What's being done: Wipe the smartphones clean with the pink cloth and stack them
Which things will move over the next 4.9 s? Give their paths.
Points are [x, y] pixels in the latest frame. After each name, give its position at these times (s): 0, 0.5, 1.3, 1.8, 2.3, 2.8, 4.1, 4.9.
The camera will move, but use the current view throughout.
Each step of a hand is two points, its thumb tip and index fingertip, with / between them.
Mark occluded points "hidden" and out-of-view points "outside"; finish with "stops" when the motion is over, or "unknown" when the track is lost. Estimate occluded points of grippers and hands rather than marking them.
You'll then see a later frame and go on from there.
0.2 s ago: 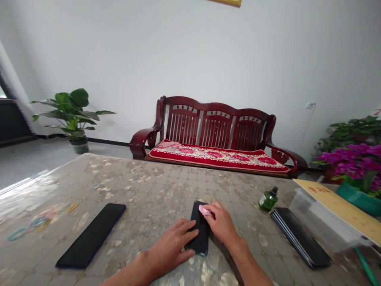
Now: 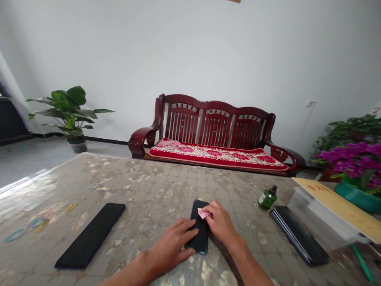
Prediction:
small pink cloth: [203, 213] [202, 209] [204, 202] [199, 201] [192, 207] [199, 204] [202, 207] [192, 215]
left hand: [190, 253]/[201, 234] [191, 252]/[201, 234] [190, 252]/[200, 233] [190, 252]/[200, 234] [191, 251]/[199, 234] [191, 251]/[200, 234] [191, 252]/[199, 243] [193, 253]/[198, 247]
right hand: [207, 213]/[200, 215] [209, 211]/[200, 209] [209, 205]/[203, 204] [205, 203]/[200, 206] [200, 203]/[194, 207] [205, 205]/[200, 209] [209, 209]/[202, 212] [198, 210]/[193, 216]

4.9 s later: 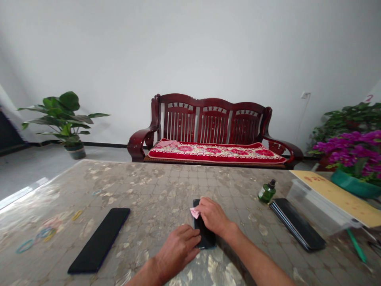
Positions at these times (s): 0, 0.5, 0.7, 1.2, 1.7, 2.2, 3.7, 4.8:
small pink cloth: [195, 213] [198, 213] [202, 202] [204, 205] [203, 214] [199, 218] [200, 208] [199, 215]
left hand: [199, 249]/[203, 242] [200, 248]/[203, 242] [199, 248]/[203, 241] [199, 248]/[203, 241] [198, 248]/[203, 241] [200, 247]/[204, 242] [200, 247]/[204, 241] [191, 203]/[194, 200]
right hand: [201, 208]/[197, 213] [204, 209]/[199, 214] [208, 202]/[203, 207] [210, 205]/[204, 209] [210, 215]/[205, 219] [207, 216]/[202, 221] [208, 209]/[202, 213] [204, 213]/[198, 215]

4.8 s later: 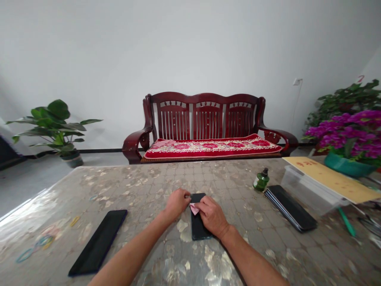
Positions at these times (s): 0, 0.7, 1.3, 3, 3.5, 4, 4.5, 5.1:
black smartphone with blue edges: [200, 216] [201, 217] [201, 217] [200, 217] [200, 216] [200, 216] [190, 209] [190, 205]
small pink cloth: [195, 209] [194, 209] [195, 208] [194, 209] [196, 208] [198, 220] [199, 215] [206, 205]
right hand: [200, 206]/[194, 209] [198, 207]/[194, 209] [198, 207]/[194, 208] [199, 208]/[194, 208] [199, 206]/[193, 207] [206, 216]/[197, 220] [207, 214]/[202, 219] [211, 206]/[206, 210]

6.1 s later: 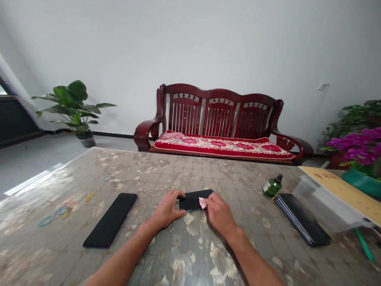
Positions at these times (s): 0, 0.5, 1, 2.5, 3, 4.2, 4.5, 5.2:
small pink cloth: [203, 203] [207, 199] [207, 193] [204, 199] [207, 200] [206, 201] [197, 208] [201, 205]
right hand: [209, 203]/[202, 205] [212, 199]/[206, 201] [212, 194]/[206, 194] [209, 200]/[202, 202] [211, 201]/[204, 201] [210, 202]/[203, 202] [203, 207]/[197, 210] [205, 205]/[201, 209]

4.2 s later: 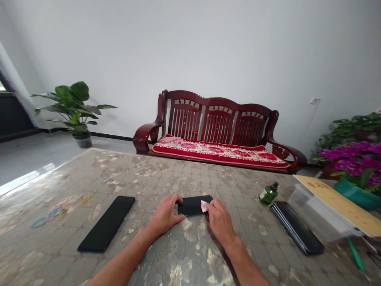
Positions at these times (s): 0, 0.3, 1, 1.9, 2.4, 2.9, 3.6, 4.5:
black smartphone with blue edges: [195, 206] [195, 206] [195, 205] [196, 206] [195, 206] [196, 206] [196, 209] [196, 216]
small pink cloth: [204, 207] [195, 214] [199, 211] [198, 212] [204, 206] [208, 201] [207, 200] [203, 202]
left hand: [179, 215]/[181, 205] [179, 215]/[181, 205] [179, 215]/[181, 205] [178, 215]/[181, 204] [178, 215]/[181, 205] [177, 215]/[182, 205] [178, 215]/[185, 204] [192, 204]/[187, 205]
right hand: [209, 207]/[201, 207] [201, 213]/[195, 215] [203, 211]/[199, 215] [205, 212]/[199, 216] [210, 207]/[203, 209] [213, 203]/[206, 205] [214, 201]/[206, 197] [208, 204]/[203, 198]

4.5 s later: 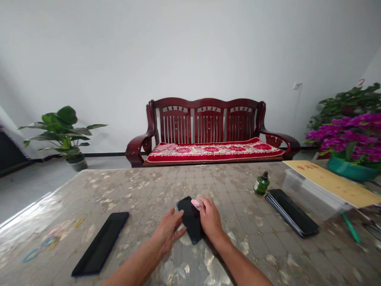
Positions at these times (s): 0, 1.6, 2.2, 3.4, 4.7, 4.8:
black smartphone with blue edges: [191, 219] [187, 217] [184, 213] [176, 204] stops
small pink cloth: [197, 204] [186, 207] [187, 214] [187, 205] [182, 211] [188, 204]
left hand: [185, 208]/[182, 210] [187, 204]/[188, 206] [177, 195]/[191, 197] [164, 195]/[174, 195] unknown
right hand: [202, 205]/[197, 200] [193, 210]/[185, 203] [194, 214]/[185, 216] [194, 210]/[186, 205] [189, 215]/[181, 209] [192, 211]/[185, 206]

